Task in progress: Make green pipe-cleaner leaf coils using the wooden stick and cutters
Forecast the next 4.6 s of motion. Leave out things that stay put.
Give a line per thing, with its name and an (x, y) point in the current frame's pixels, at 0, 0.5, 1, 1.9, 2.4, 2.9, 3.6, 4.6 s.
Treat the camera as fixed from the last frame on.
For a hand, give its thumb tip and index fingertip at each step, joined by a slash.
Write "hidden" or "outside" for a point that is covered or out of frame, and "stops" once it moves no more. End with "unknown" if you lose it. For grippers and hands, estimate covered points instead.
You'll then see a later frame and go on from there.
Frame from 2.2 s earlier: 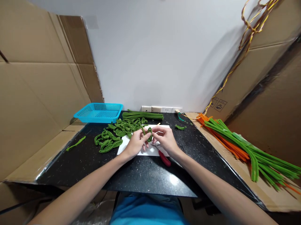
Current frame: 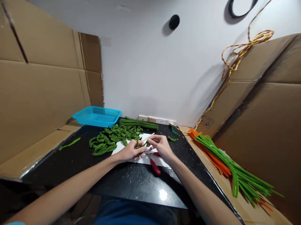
left hand: (149, 147)/(143, 151) (145, 141)/(142, 146) (142, 140)/(139, 136) (144, 141)/(144, 142) (146, 146)/(145, 145) (146, 145)/(145, 146) (147, 146)/(144, 149) (144, 140)/(142, 142)
right hand: (145, 138)/(147, 142) (144, 139)/(145, 141) (145, 138)/(146, 139) (146, 138)/(146, 140) (144, 140)/(143, 141) (143, 140)/(142, 140) (148, 139)/(141, 135) (144, 143)/(141, 141)

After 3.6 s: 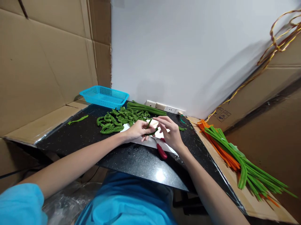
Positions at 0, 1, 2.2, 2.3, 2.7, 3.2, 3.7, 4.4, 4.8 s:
green pipe-cleaner leaf coil: (151, 130) (149, 126) (148, 125) (148, 125) (148, 125) (148, 123) (147, 125) (148, 127) (148, 132)
left hand: (159, 130)/(154, 134) (155, 125)/(152, 127) (155, 126)/(154, 127) (155, 125)/(153, 129) (155, 126)/(152, 129) (155, 127)/(154, 129) (156, 126)/(153, 130) (157, 128)/(154, 130) (156, 130)/(151, 135)
right hand: (160, 124)/(153, 119) (154, 127)/(151, 125) (155, 129)/(152, 129) (155, 130)/(153, 130) (157, 129)/(153, 129) (156, 129)/(152, 124) (157, 127)/(154, 128) (160, 130)/(153, 129) (159, 129)/(154, 126)

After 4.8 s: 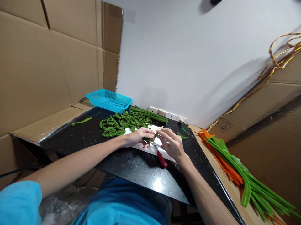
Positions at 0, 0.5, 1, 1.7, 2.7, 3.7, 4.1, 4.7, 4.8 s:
left hand: (158, 136)/(153, 141) (158, 136)/(154, 141) (154, 141)/(147, 145) (152, 138)/(151, 143) (156, 136)/(152, 141) (150, 135)/(149, 139) (154, 137)/(149, 141) (153, 139)/(147, 144) (153, 139)/(147, 143)
right hand: (160, 136)/(155, 132) (159, 135)/(155, 136) (154, 137)/(154, 142) (154, 137)/(155, 143) (156, 135)/(153, 137) (153, 133)/(152, 138) (154, 138)/(151, 137) (152, 137)/(151, 143) (153, 135)/(150, 142)

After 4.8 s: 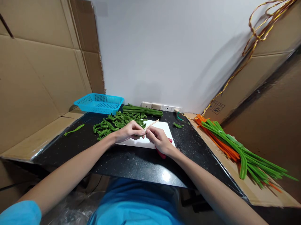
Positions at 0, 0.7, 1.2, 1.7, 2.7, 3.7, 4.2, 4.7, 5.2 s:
green pipe-cleaner leaf coil: (142, 130) (142, 129) (143, 131) (145, 128) (142, 125) (149, 125) (148, 124) stops
red-handled cutters: (161, 152) (161, 152) (161, 152) (161, 152) (161, 147) (158, 129) stops
left hand: (146, 134)/(142, 139) (147, 131)/(146, 137) (146, 131)/(145, 135) (145, 132)/(144, 135) (145, 125)/(146, 127) (143, 127)/(152, 122) stops
right hand: (146, 131)/(145, 138) (147, 127)/(150, 135) (148, 126)/(152, 134) (147, 126)/(153, 135) (157, 151)/(160, 143) (157, 134)/(160, 134) (158, 133)/(153, 126) (159, 130)/(154, 123) (158, 130)/(154, 125)

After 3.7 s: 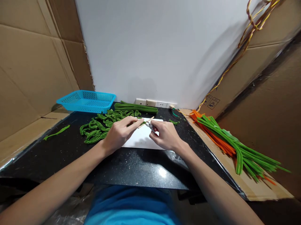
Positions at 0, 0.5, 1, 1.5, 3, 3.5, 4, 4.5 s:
green pipe-cleaner leaf coil: (142, 123) (141, 123) (140, 123) (140, 122) (140, 124) (136, 121) (136, 126) (136, 128)
red-handled cutters: (152, 128) (152, 128) (150, 127) (150, 126) (150, 127) (154, 127) (151, 132) (157, 135)
left hand: (136, 126)/(145, 120) (135, 125)/(144, 120) (134, 124)/(143, 120) (136, 125)/(143, 121) (137, 126)/(143, 122) (140, 122)/(139, 126) (144, 126)/(142, 129) (141, 127)/(141, 131)
right hand: (152, 132)/(155, 132) (152, 131)/(147, 124) (153, 129)/(148, 121) (153, 128)/(148, 123) (152, 129)/(147, 124) (152, 130)/(151, 124) (149, 133)/(151, 133) (150, 128)/(148, 126)

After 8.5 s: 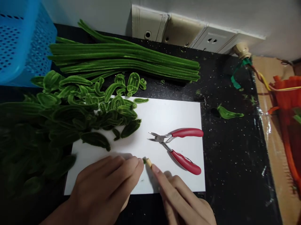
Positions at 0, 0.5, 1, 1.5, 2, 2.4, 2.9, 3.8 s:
green pipe-cleaner leaf coil: (143, 161) (112, 158) (147, 210) (159, 189) (155, 183) (166, 178) (163, 177) (172, 176)
wooden stick: (150, 165) (146, 197) hidden hidden hidden hidden hidden hidden
left hand: (130, 172)/(144, 165) (122, 158)/(131, 155) outside/(170, 204) (193, 191)/(180, 178) unknown
right hand: (169, 192)/(156, 168) (165, 194)/(159, 171) (181, 216)/(171, 206) (189, 191)/(176, 177) (193, 188)/(178, 181) (224, 163)/(202, 152) (201, 179)/(186, 158) (236, 151)/(216, 148)

